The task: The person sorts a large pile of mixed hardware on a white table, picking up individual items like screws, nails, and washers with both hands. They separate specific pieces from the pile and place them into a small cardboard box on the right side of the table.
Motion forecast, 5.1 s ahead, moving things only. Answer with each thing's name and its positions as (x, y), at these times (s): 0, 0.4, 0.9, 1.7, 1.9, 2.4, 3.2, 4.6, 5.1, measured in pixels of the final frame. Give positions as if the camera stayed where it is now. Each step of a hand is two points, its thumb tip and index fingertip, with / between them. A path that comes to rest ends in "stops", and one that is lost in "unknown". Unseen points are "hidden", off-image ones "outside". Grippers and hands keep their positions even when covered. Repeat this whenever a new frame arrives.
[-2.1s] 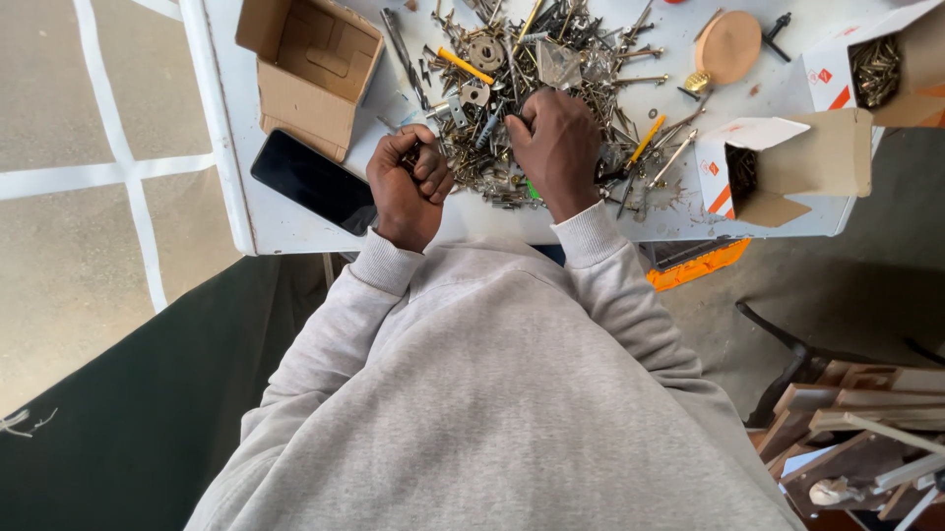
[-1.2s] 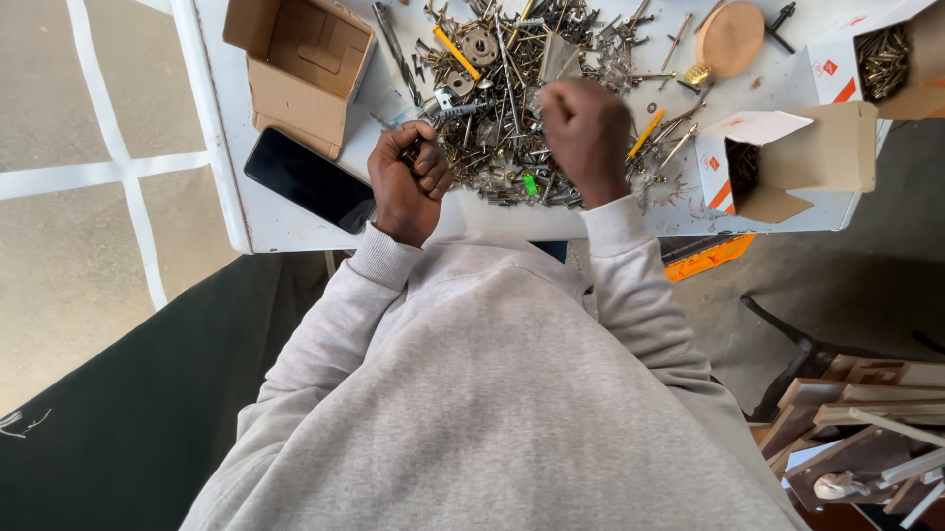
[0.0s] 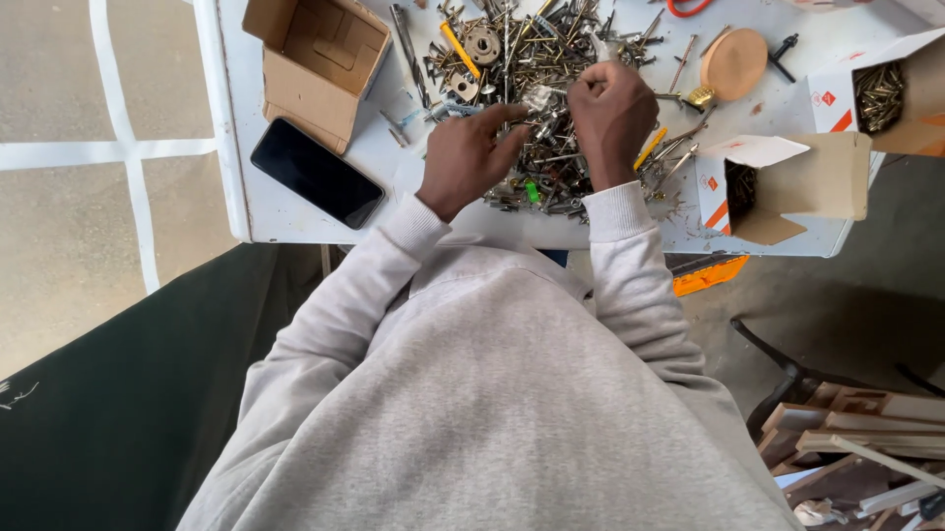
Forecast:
bunch of brass-coloured screws: hidden hidden hidden (470, 138) (459, 143) (453, 148) (467, 149) (445, 149) (444, 150)
left hand: (528, 128)/(526, 111) (498, 107)/(496, 97) (454, 85)/(450, 71) (445, 93)/(494, 97) (446, 103)/(474, 100) (443, 112)/(465, 117) (453, 111)/(492, 108) (427, 113)/(458, 120) (429, 114)/(460, 121)
right hand: (589, 85)/(582, 87) (620, 93)/(618, 93) (591, 81)/(601, 79) (547, 84)/(551, 90) (550, 85)/(555, 75) (543, 88)/(556, 86) (539, 126)/(545, 113) (548, 77)/(532, 49) (514, 59)/(519, 66)

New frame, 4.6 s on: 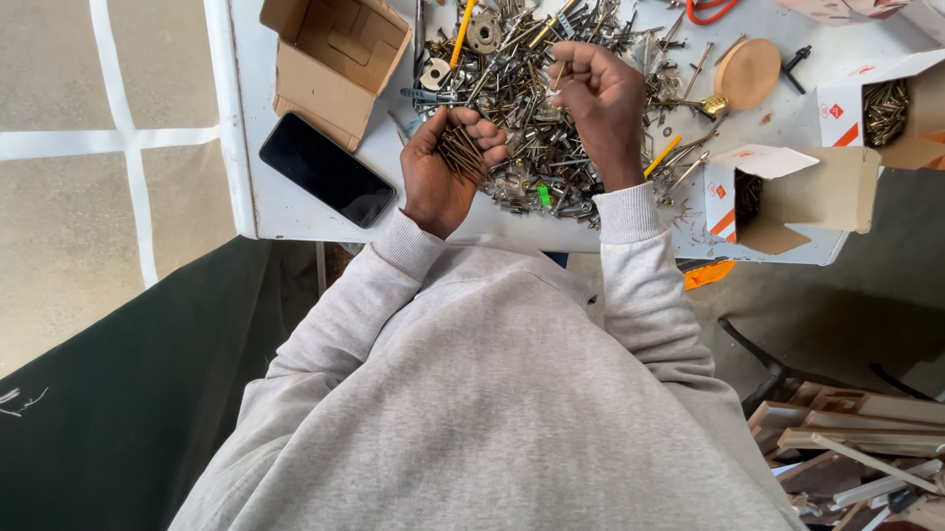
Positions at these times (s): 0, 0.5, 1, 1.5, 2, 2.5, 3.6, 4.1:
bunch of brass-coloured screws: (459, 149) (459, 150) (478, 155) (464, 154) (466, 155) (468, 145) (471, 155) (477, 158)
left hand: (442, 111)/(475, 120) (444, 112)/(477, 121) (479, 100)/(503, 132) (469, 94)/(476, 119) (456, 98)/(467, 142) (469, 102)/(480, 133) (465, 103)/(480, 132) (473, 102)/(486, 135)
right hand: (567, 79)/(552, 50) (531, 59)/(536, 66) (496, 145)/(489, 138) (524, 152)/(524, 135) (473, 165)/(477, 158) (541, 78)/(552, 81) (547, 55)/(552, 43) (546, 61)/(551, 49)

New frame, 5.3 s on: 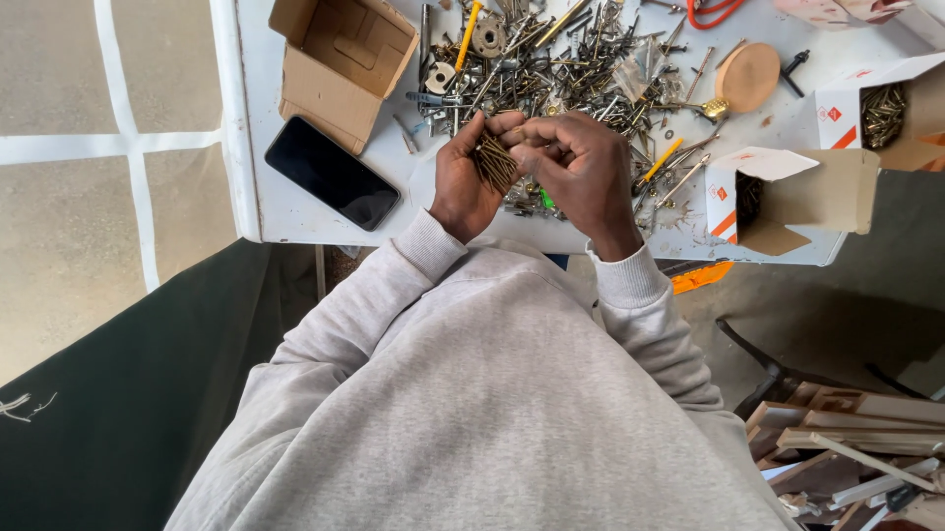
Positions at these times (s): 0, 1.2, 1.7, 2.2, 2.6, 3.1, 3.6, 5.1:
bunch of brass-coloured screws: (493, 161) (432, 160) (419, 157) hidden hidden hidden hidden (473, 160)
left hand: (478, 112)/(517, 118) (433, 113)/(438, 156) (417, 107)/(423, 151) (457, 77)/(459, 94) (463, 77)/(466, 76) (469, 87)/(480, 84) (505, 115)/(506, 115) (466, 108)/(484, 139)
right hand: (511, 146)/(522, 130) (491, 96)/(498, 86) (530, 91)/(531, 103) (563, 90)/(555, 96) (510, 90)/(515, 82) (514, 92)/(518, 91) (524, 122)/(518, 118) (561, 70)/(570, 64)

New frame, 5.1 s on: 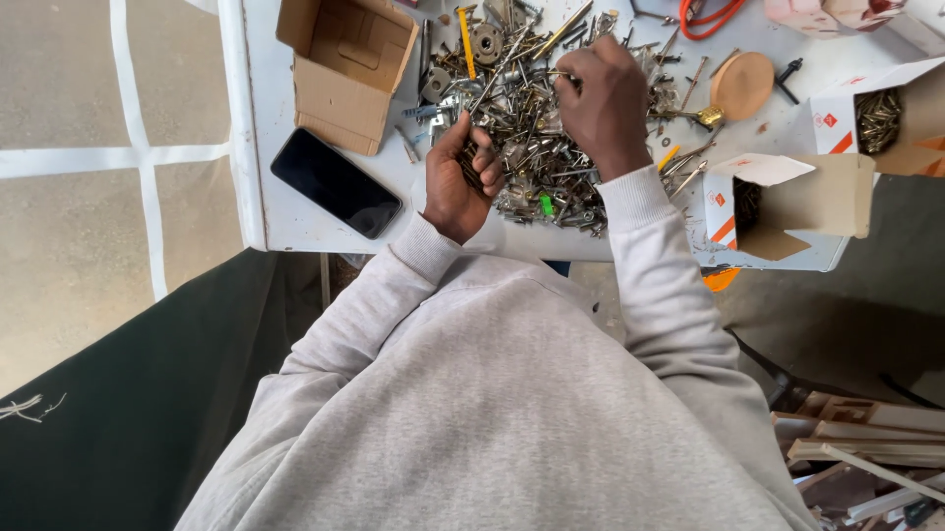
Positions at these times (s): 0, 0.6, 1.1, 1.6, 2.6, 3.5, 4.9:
bunch of brass-coloured screws: (471, 165) (475, 162) (441, 159) (428, 165) (429, 166) (444, 169) (462, 173)
left hand: (464, 115)/(482, 144) (458, 113)/(500, 119) (432, 108)/(440, 146) (419, 119)/(428, 153) (418, 120)/(431, 148) (439, 126)/(458, 139) (469, 127)/(470, 163)
right hand: (557, 79)/(565, 72) (546, 85)/(547, 78) (504, 64)/(508, 69) (500, 64)/(508, 60) (490, 86)/(505, 81) (469, 175)/(473, 181) (596, 63)/(592, 65)

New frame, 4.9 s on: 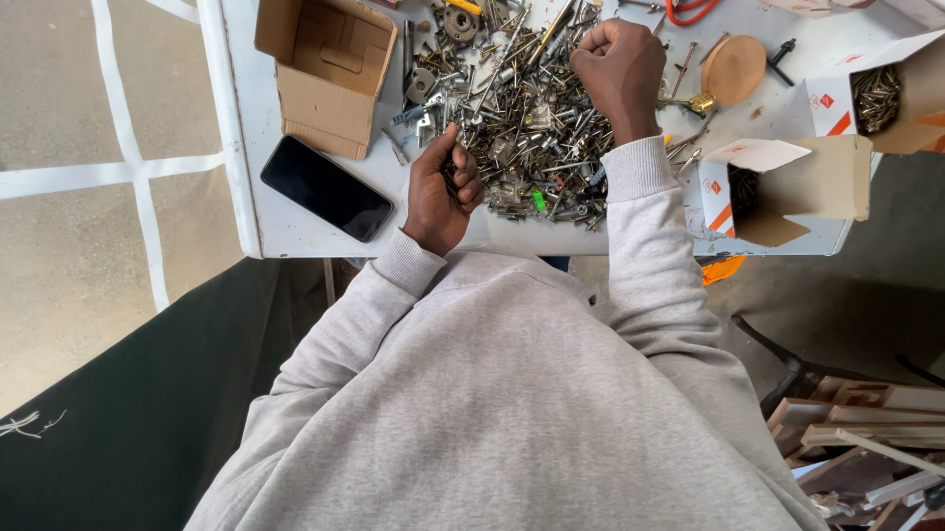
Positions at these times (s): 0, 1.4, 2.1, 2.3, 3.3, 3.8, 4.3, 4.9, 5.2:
bunch of brass-coloured screws: (449, 174) (452, 174) (451, 174) (453, 174) (460, 171) stops
left hand: (454, 127)/(456, 163) (456, 127)/(458, 161) (452, 126)/(456, 160) (455, 125)/(458, 159) (452, 118)/(465, 162) (448, 115)/(483, 142) (470, 121)/(478, 162) stops
right hand: (582, 55)/(578, 57) (564, 93)/(571, 79) (579, 78)/(580, 65) (587, 81)/(586, 72) (576, 87)/(590, 83) (586, 88)/(582, 86) (553, 94)/(549, 95) (575, 81)/(586, 83) (593, 73)/(599, 75)

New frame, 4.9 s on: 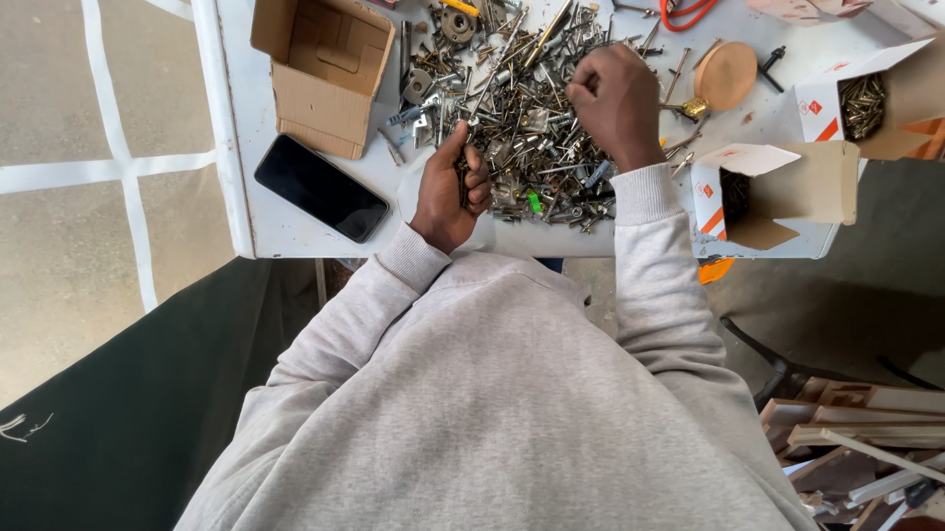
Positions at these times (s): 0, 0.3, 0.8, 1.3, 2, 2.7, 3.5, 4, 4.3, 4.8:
bunch of brass-coloured screws: (462, 176) (464, 175) (461, 176) (467, 176) (455, 174) (449, 173) (469, 164) (465, 169) (454, 169) (443, 155)
left hand: (463, 123)/(471, 164) (466, 123)/(473, 163) (461, 121)/(469, 164) (454, 123)/(481, 156) (456, 127)/(462, 162) (450, 124)/(456, 160) (447, 120)/(482, 126) (457, 120)/(486, 134) (436, 107)/(462, 147) (422, 94)/(442, 127)
right hand: (572, 86)/(583, 87) (590, 78)/(596, 80) (557, 93)/(563, 95) (567, 107)/(566, 111) (596, 124)/(600, 124) (584, 102)/(591, 92) (503, 153)/(503, 150) (480, 155)/(489, 148) (507, 163)/(515, 165) (557, 172)/(563, 180)

